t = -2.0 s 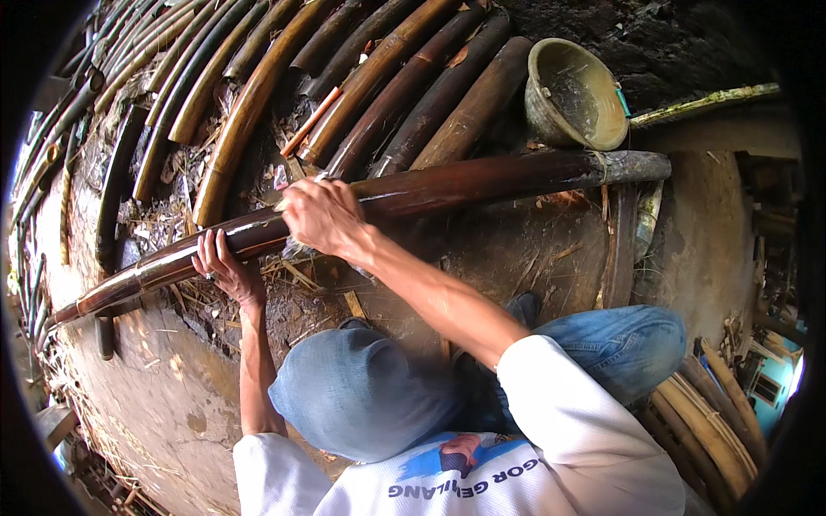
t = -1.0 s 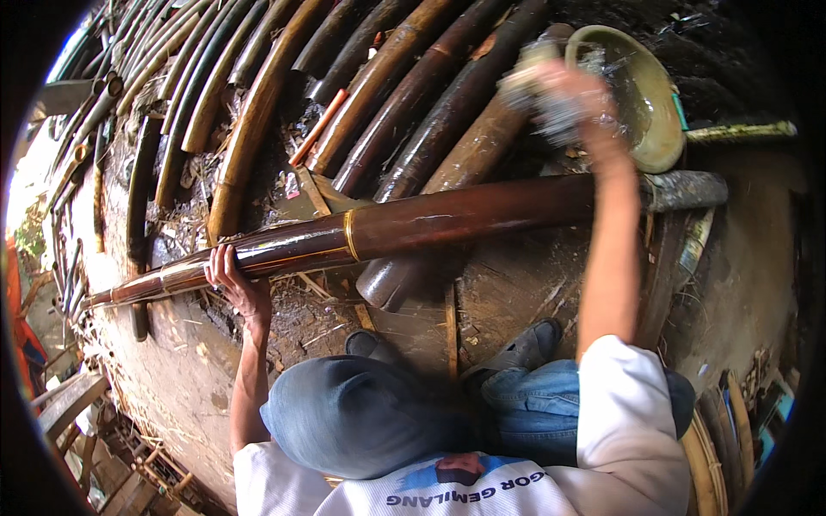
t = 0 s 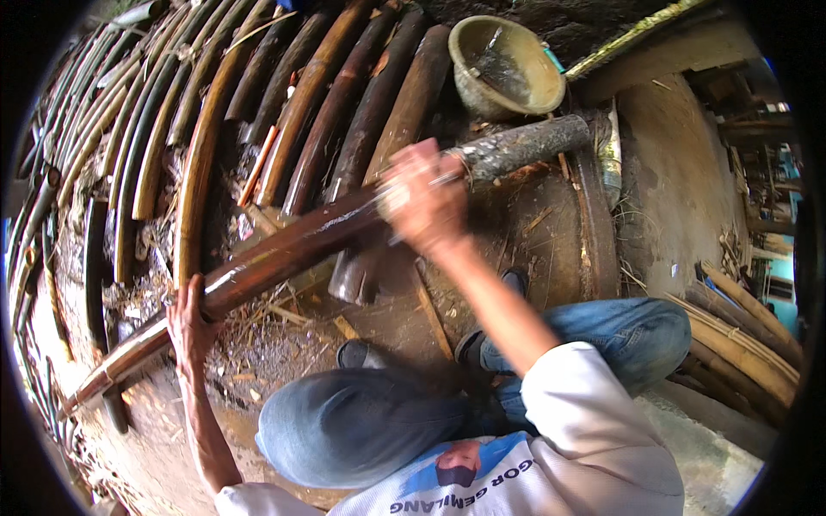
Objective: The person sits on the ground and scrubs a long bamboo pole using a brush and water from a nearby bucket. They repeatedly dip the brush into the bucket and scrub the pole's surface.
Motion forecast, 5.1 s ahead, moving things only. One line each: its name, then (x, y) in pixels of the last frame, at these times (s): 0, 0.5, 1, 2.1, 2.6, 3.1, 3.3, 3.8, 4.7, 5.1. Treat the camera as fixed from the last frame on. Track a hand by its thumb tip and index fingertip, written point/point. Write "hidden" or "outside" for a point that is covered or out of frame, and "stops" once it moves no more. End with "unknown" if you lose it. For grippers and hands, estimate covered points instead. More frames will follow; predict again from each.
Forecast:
long dark brown bamboo pole: (316, 235) (290, 252) (303, 241) (308, 248) (309, 250) (297, 268) (311, 252) (323, 246) (312, 261) (301, 266)
small scrubbing brush: (398, 197) (313, 239) (348, 211) (376, 208) (360, 219) (314, 251) (489, 147) (516, 142) (408, 196) (356, 213)
left hand: (221, 317)/(201, 271) (204, 313)/(189, 281) (220, 321)/(185, 290) (218, 340)/(189, 297) (206, 317)/(192, 310) (234, 330)/(210, 289) (230, 323)/(205, 297) (222, 314)/(208, 303) (232, 340)/(199, 315) (233, 328)/(201, 310)
right hand: (396, 194)/(397, 171) (317, 220)/(320, 199) (342, 191)/(345, 176) (357, 193)/(363, 180) (351, 194)/(355, 183) (322, 241)/(324, 220) (462, 130)/(465, 125) (477, 135)/(475, 127) (400, 174)/(404, 155) (368, 201)/(365, 176)

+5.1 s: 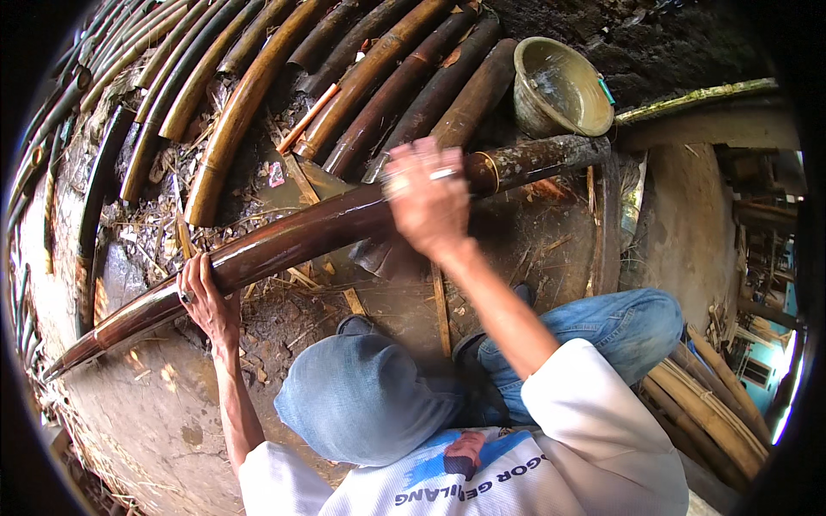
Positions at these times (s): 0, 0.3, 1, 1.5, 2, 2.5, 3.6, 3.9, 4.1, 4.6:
long dark brown bamboo pole: (323, 227) (331, 224) (259, 253) (312, 220) (367, 204) (330, 226) (388, 207) (331, 211) (285, 205) (290, 185)
small scrubbing brush: (400, 187) (449, 172) (279, 247) (341, 207) (572, 134) (543, 106) (518, 163) (412, 178) (511, 141) (530, 164)
left hand: (234, 276)/(206, 248) (239, 269)/(209, 249) (241, 280)/(212, 241) (254, 270)/(220, 226) (271, 198)/(264, 205) (265, 202)/(264, 209) (366, 242)/(357, 186) (259, 263)/(246, 210) (184, 270)/(166, 234) (194, 268)/(172, 224)
right hand: (416, 179)/(419, 154) (457, 165)/(462, 147) (280, 245)/(273, 217) (330, 210)/(335, 186) (603, 106)/(588, 100) (534, 107)/(531, 100) (510, 157)/(520, 153) (405, 190)/(409, 163) (497, 151)/(495, 142) (524, 161)/(541, 147)

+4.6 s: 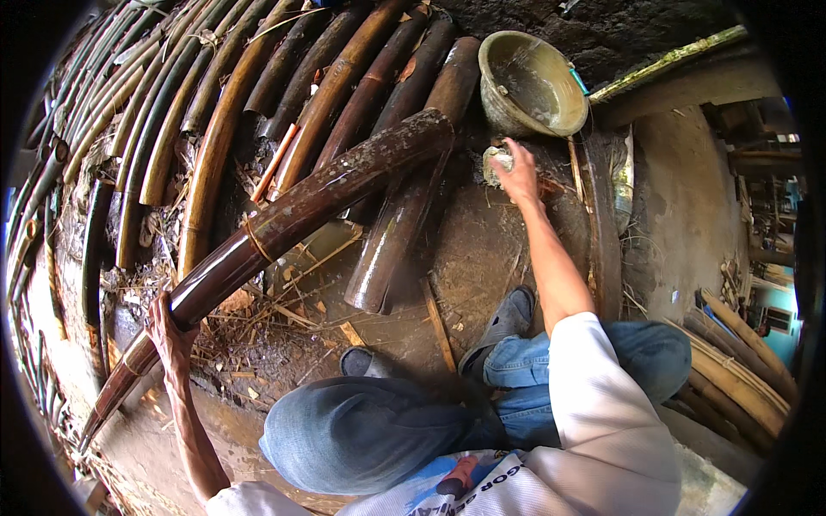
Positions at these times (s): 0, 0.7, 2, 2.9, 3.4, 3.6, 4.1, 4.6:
long dark brown bamboo pole: (265, 236) (283, 232) (262, 263) (264, 275) (267, 274) (267, 278) (260, 291) (271, 289)
small scrubbing brush: (497, 164) (545, 100) (286, 217) (355, 178) (373, 170) (281, 249) (270, 267) (289, 257)
left hand: (192, 332)/(162, 296) (232, 314)/(203, 276) (238, 318)/(208, 283) (242, 333)/(211, 294) (245, 331)/(211, 298) (244, 332)/(210, 301) (238, 324)/(212, 311) (252, 346)/(217, 303)
right hand: (490, 162)/(505, 144) (536, 105)/(534, 95) (277, 212)/(274, 198) (338, 166)/(355, 159) (362, 148)/(371, 151) (272, 249)/(273, 238) (261, 265)/(260, 254) (277, 249)/(286, 238)

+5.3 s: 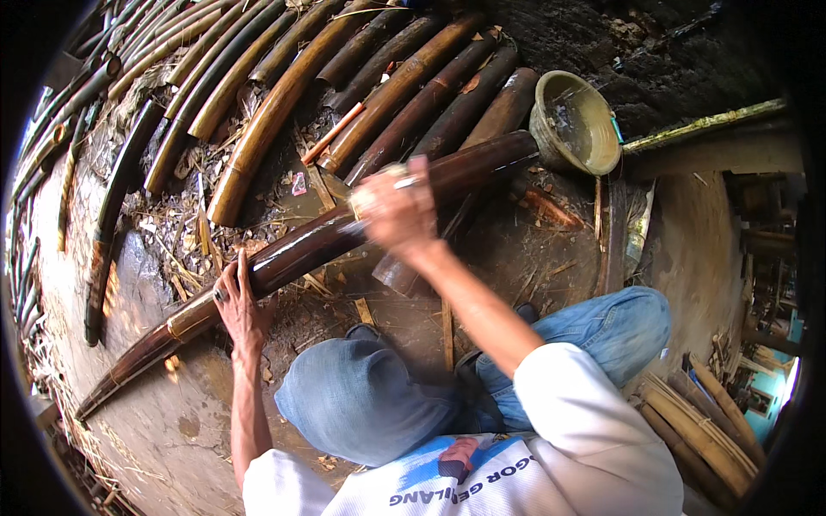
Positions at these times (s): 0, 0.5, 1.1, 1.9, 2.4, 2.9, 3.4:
long dark brown bamboo pole: (307, 246) (297, 220) (302, 231) (310, 228) (309, 236) (321, 219) (312, 228)
small scrubbing brush: (365, 209) (331, 192) (359, 189) (442, 144) (459, 142) (507, 122) (461, 138)
left hand: (270, 300)/(240, 252) (258, 262)/(237, 232) (264, 278)/(243, 231) (259, 268)/(241, 238) (273, 286)/(248, 245) (278, 270)/(253, 233) (271, 272)/(249, 240)
right hand: (363, 200)/(368, 189) (324, 190)/(328, 179) (370, 176)/(365, 163) (447, 125)/(448, 125) (467, 123)/(465, 131) (510, 104)/(508, 100) (469, 119)/(464, 120)

